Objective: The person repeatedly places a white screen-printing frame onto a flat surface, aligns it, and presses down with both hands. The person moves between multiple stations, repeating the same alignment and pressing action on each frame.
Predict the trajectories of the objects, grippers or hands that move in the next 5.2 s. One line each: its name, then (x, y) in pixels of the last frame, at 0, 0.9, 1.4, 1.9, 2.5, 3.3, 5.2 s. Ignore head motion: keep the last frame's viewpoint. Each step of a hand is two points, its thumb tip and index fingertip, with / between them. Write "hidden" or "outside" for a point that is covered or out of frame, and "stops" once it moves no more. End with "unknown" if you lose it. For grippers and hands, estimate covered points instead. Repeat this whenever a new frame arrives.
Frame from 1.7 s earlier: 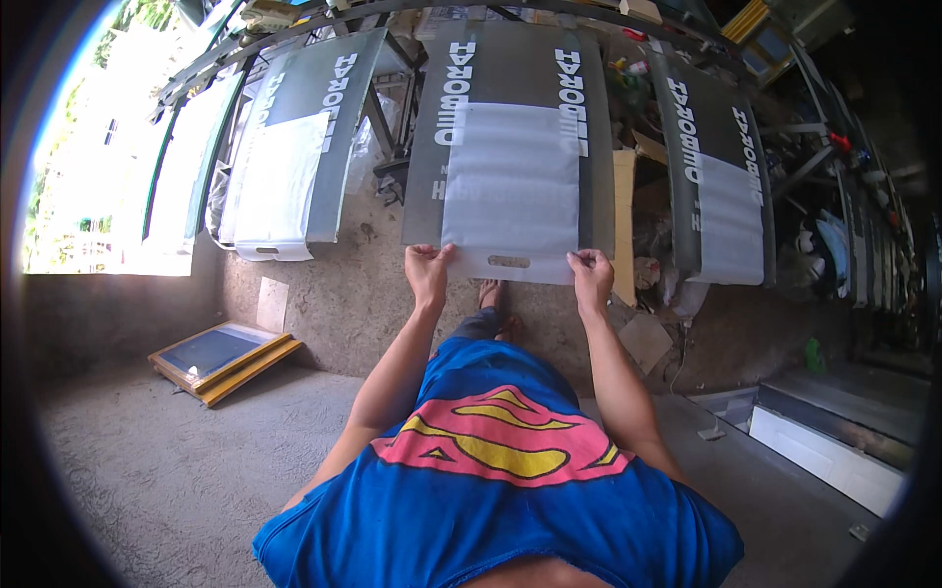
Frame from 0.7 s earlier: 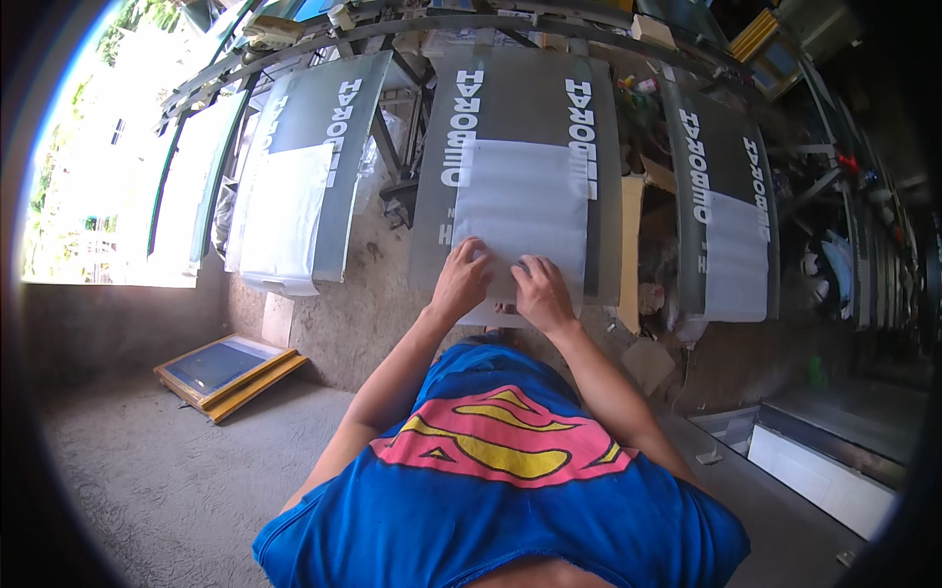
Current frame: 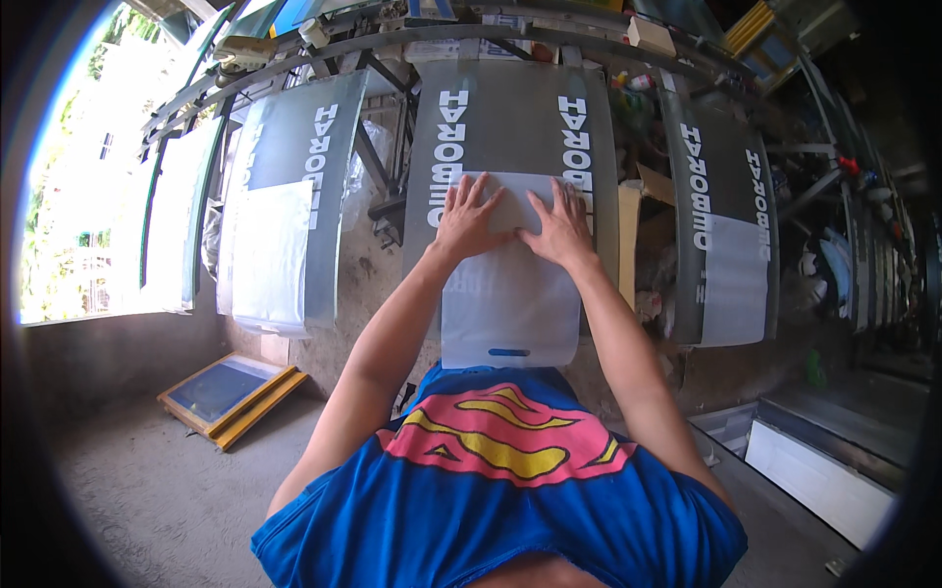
white plastic bag with die-cut handle: (734, 281) (734, 281) (734, 281) (734, 281) (724, 284) (779, 238) (722, 287)
left hand: (512, 238)/(501, 190) (510, 353)/(507, 308) (509, 343)/(507, 335) (601, 320)/(603, 317) (678, 346)/(669, 338) (752, 232)/(761, 226) (666, 330)/(647, 324)
right hand: (522, 232)/(531, 192) (520, 343)/(525, 310) (530, 354)/(534, 335) (644, 338)/(649, 331) (730, 334)/(734, 330) (816, 247)/(810, 241) (736, 330)/(743, 314)

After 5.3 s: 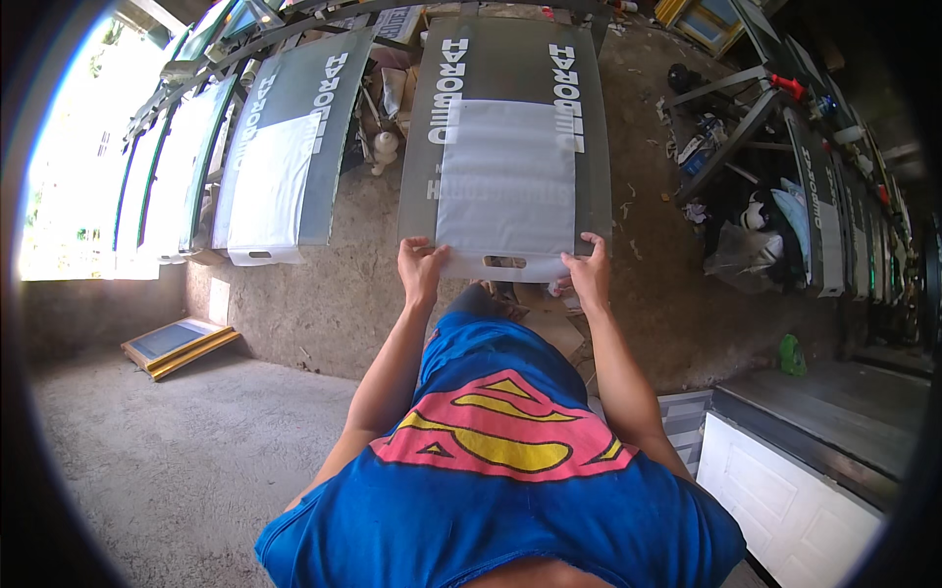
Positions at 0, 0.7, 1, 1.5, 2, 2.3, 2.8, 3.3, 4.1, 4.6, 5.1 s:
white plastic bag with die-cut handle: (508, 187) (505, 179) (505, 180) (505, 179) (507, 180) (506, 179) (506, 175) (507, 183) (509, 173) (509, 177) (510, 154)
left hand: (444, 246)/(424, 240) (445, 241)/(425, 235) (446, 240)/(426, 235) (446, 241)/(425, 235) (446, 241)/(425, 236) (446, 242)/(426, 236) (466, 241)/(467, 235) (499, 190)/(500, 156) (500, 246)/(498, 203) (493, 280)/(486, 261) (576, 280)/(602, 252)
right hand: (565, 253)/(582, 236) (565, 246)/(582, 229) (566, 245)/(583, 228) (566, 247)/(582, 229) (567, 247)/(583, 229) (567, 247)/(583, 230) (534, 245)/(536, 236) (512, 193)/(514, 158) (516, 236)/(521, 199) (511, 279)/(520, 247) (609, 314)/(641, 296)

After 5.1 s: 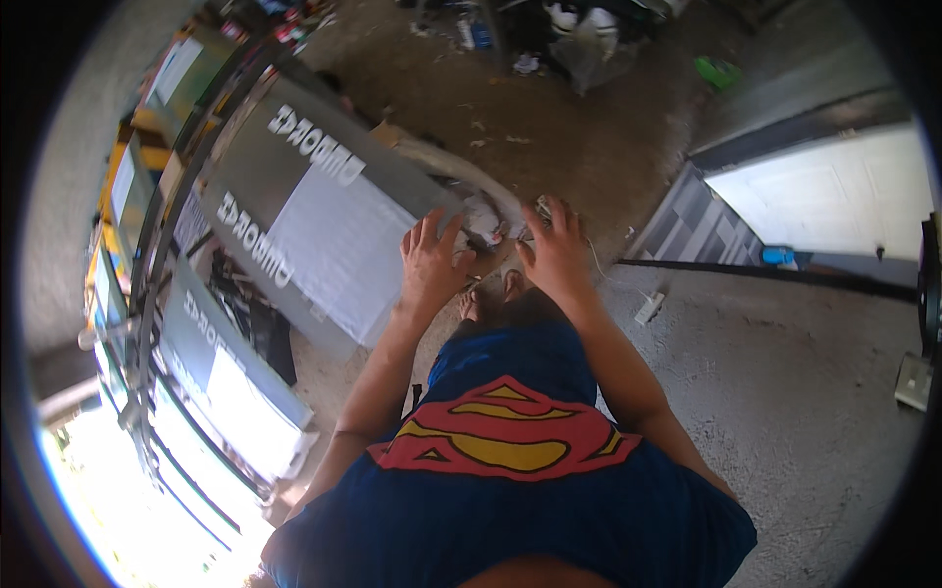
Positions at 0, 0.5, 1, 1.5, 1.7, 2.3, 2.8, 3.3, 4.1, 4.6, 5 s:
left hand: (467, 254)/(458, 216) (607, 172)/(610, 133) (668, 117)/(664, 91) (670, 20)/(659, 6) (676, 7)/outside (657, 24)/(648, 29) outside outside (643, 23)/(632, 29) (639, 30)/(628, 35) (641, 31)/(631, 35)
right hand: (522, 243)/(525, 205) (664, 190)/(681, 164) (694, 130)/(705, 111) (687, 23)/(689, 5) (686, 12)/outside (672, 1)/outside outside outside (666, 3)/(664, 2) stops

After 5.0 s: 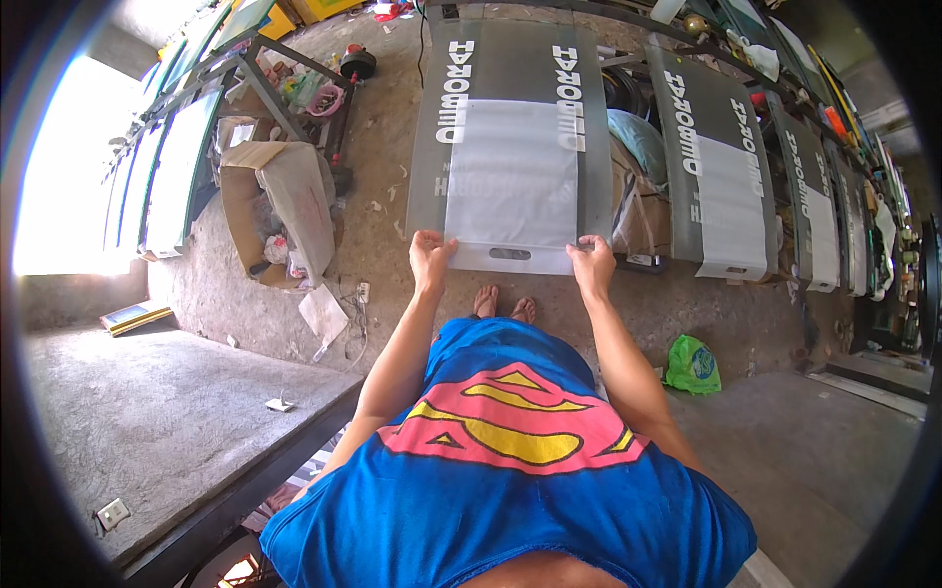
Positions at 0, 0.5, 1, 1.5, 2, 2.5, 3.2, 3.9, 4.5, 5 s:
left hand: (454, 242)/(439, 238) (455, 241)/(439, 236) (457, 242)/(439, 237) (457, 242)/(438, 236) (455, 242)/(437, 237) (454, 243)/(437, 238) (487, 243)/(489, 237) (509, 156)/(507, 121) (514, 262)/(513, 228) (620, 242)/(624, 220)
right hand: (568, 246)/(581, 242) (567, 247)/(581, 242) (570, 249)/(582, 244) (570, 250)/(582, 244) (567, 250)/(581, 246) (568, 251)/(581, 248) (528, 250)/(525, 242) (519, 162)/(531, 130) (525, 262)/(532, 235) (654, 248)/(666, 227)

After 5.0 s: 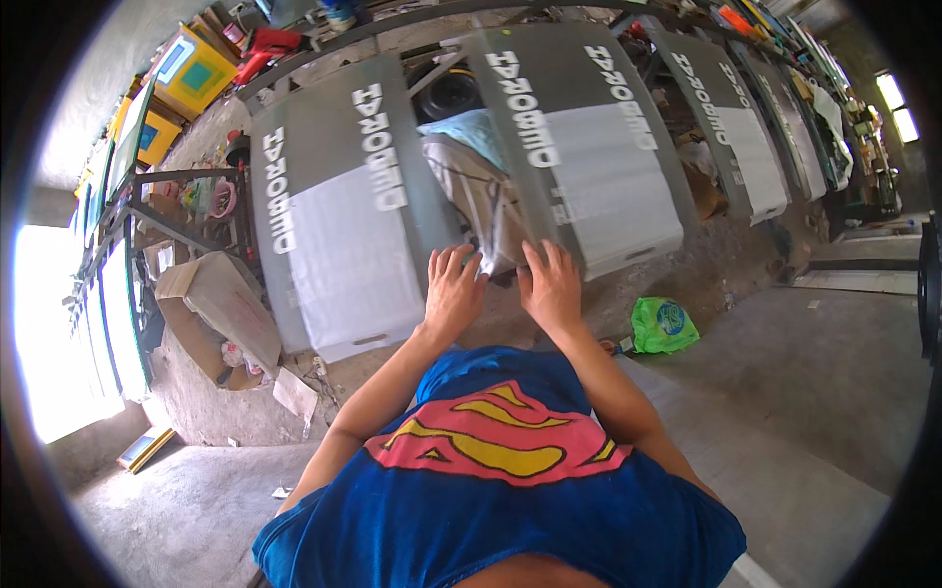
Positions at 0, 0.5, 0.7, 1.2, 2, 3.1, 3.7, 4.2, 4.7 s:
white plastic bag with die-cut handle: (614, 184) (609, 185) (606, 188) (603, 169) (595, 165) (594, 195) stops
left hand: (483, 280)/(478, 256) (573, 263)/(553, 243) (567, 266)/(546, 253) (545, 212)/(531, 207) (549, 228)/(529, 223) (556, 263)/(535, 269) stops
right hand: (523, 273)/(528, 245) (650, 235)/(663, 212) (650, 231)/(662, 208) (650, 179)/(646, 176) (646, 200)/(649, 195) (646, 237)/(651, 229) stops

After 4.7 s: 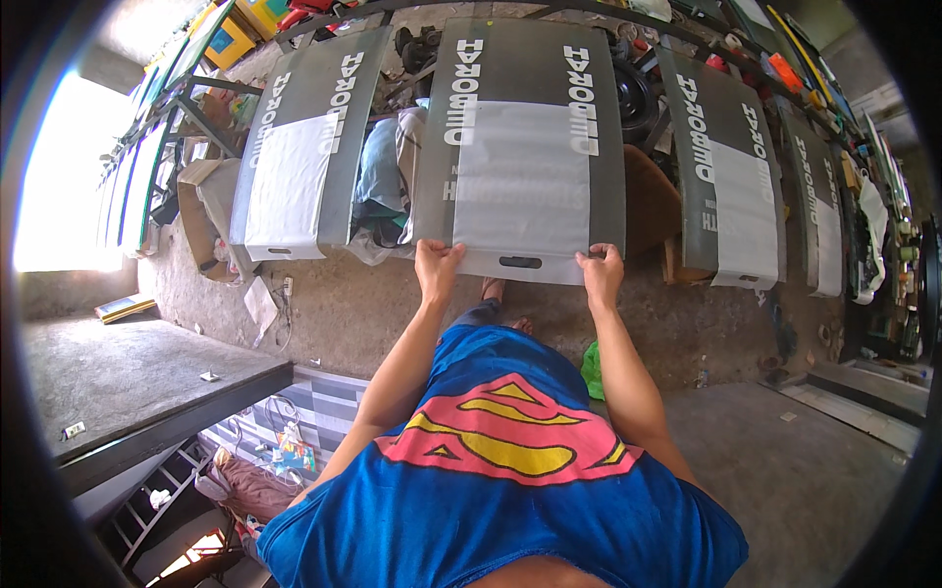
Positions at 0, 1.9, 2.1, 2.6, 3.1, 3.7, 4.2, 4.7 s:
left hand: (460, 245)/(441, 246) (526, 219)/(534, 184) (523, 244)/(534, 212) (521, 285)/(528, 256) (459, 249)/(445, 255) (473, 247)/(465, 237) (539, 223)/(539, 191) (647, 234)/(644, 230)
right hand: (578, 254)/(592, 249) (538, 205)/(541, 173) (536, 233)/(540, 202) (541, 269)/(546, 243) (580, 253)/(592, 255) (582, 252)/(596, 247) (589, 254)/(597, 249) (685, 251)/(689, 251)

